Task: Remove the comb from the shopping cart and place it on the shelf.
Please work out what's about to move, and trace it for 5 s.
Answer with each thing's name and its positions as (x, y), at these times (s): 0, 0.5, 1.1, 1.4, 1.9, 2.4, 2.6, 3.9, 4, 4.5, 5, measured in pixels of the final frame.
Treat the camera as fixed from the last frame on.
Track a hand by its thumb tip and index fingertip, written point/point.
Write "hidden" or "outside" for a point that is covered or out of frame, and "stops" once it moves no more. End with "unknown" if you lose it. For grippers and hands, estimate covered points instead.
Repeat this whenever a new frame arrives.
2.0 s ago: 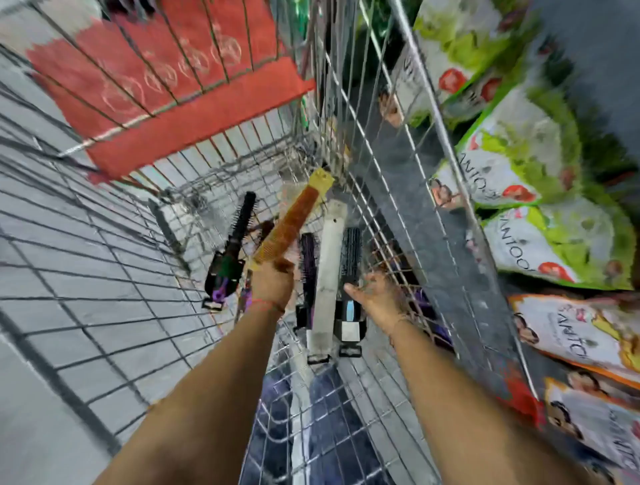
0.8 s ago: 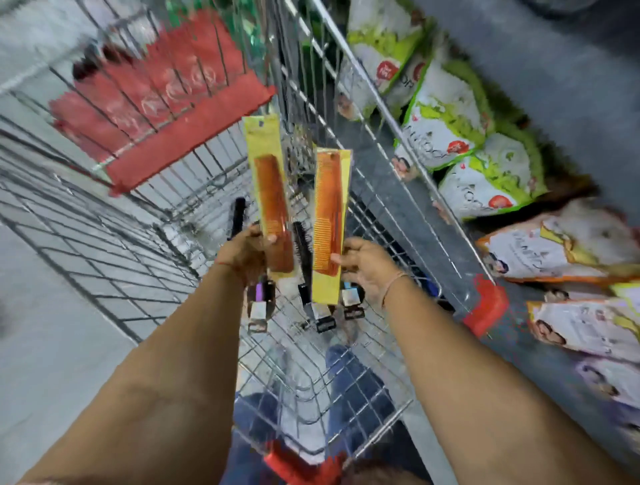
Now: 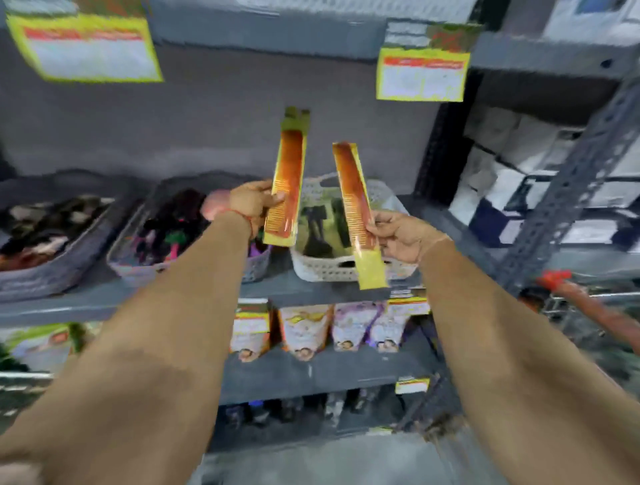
orange comb in yellow packet: (288, 180) (322, 229) (312, 224) stops
orange comb in yellow packet: (359, 213) (377, 226) hidden hidden hidden hidden hidden hidden hidden hidden hidden
orange comb in yellow packet: outside outside outside outside outside outside outside (329, 221) (333, 230) stops
orange comb in yellow packet: outside outside outside outside outside (108, 477) (101, 477) (375, 216) (372, 223) stops
left hand: (283, 202)/(288, 185) (333, 225)/(309, 226) (13, 300)/(33, 321) outside outside outside outside (330, 221)/(324, 218) (331, 226)/(319, 224) (148, 194)/(161, 206) outside
right hand: (365, 231)/(355, 221) (390, 236)/(382, 234) (79, 260)/(92, 277) (13, 411)/(36, 417) outside (127, 480)/(116, 481) (119, 484)/(116, 476) (379, 222)/(379, 218) (373, 236)/(372, 230) (209, 178)/(210, 198) (31, 422)/(55, 443)

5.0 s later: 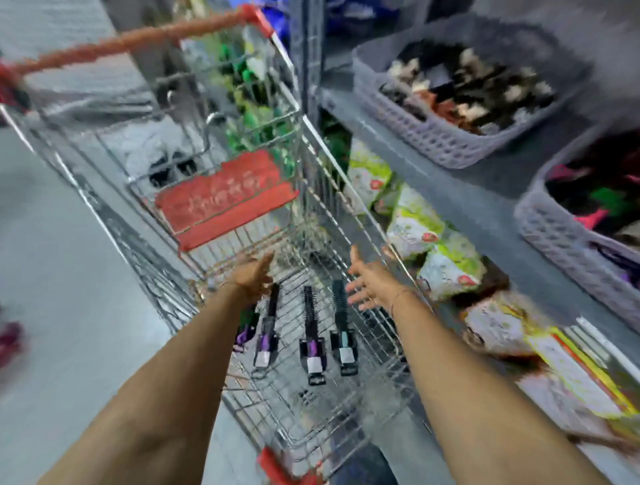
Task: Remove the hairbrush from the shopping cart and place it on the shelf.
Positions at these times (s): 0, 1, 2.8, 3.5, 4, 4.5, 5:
black and purple round hairbrush: (312, 335) (314, 312) (634, 188) (635, 171) stops
black and blue round hairbrush: (342, 328) (332, 319) outside outside stops
black and purple round hairbrush: (246, 322) (246, 322) (246, 322) (246, 322) (246, 322) (250, 311) (268, 316)
black and purple round hairbrush: (268, 330) (268, 330) (268, 330) (268, 330) (268, 330) (271, 333) (319, 309)
left hand: (274, 254)/(275, 269) (324, 333)/(303, 329) (617, 180)/(570, 180) (265, 179)/(270, 201) (254, 282)/(251, 294) (251, 313)/(254, 313) (271, 316)/(269, 316)
right hand: (349, 248)/(342, 270) (345, 325)/(343, 324) outside (320, 188)/(329, 188) (320, 310)/(329, 299) (279, 336)/(280, 338) (329, 309)/(328, 313)

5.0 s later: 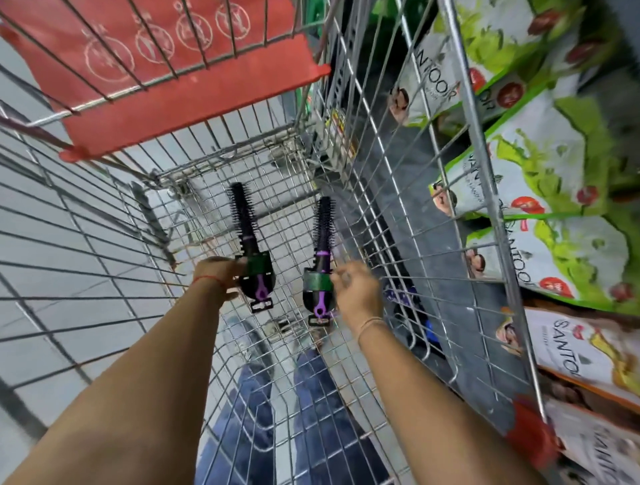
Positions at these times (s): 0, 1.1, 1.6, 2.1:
black and purple round hairbrush: (250, 247) outside hidden outside
black and purple round hairbrush: (321, 262) outside hidden outside
right hand: (335, 274)/(334, 277) outside unknown

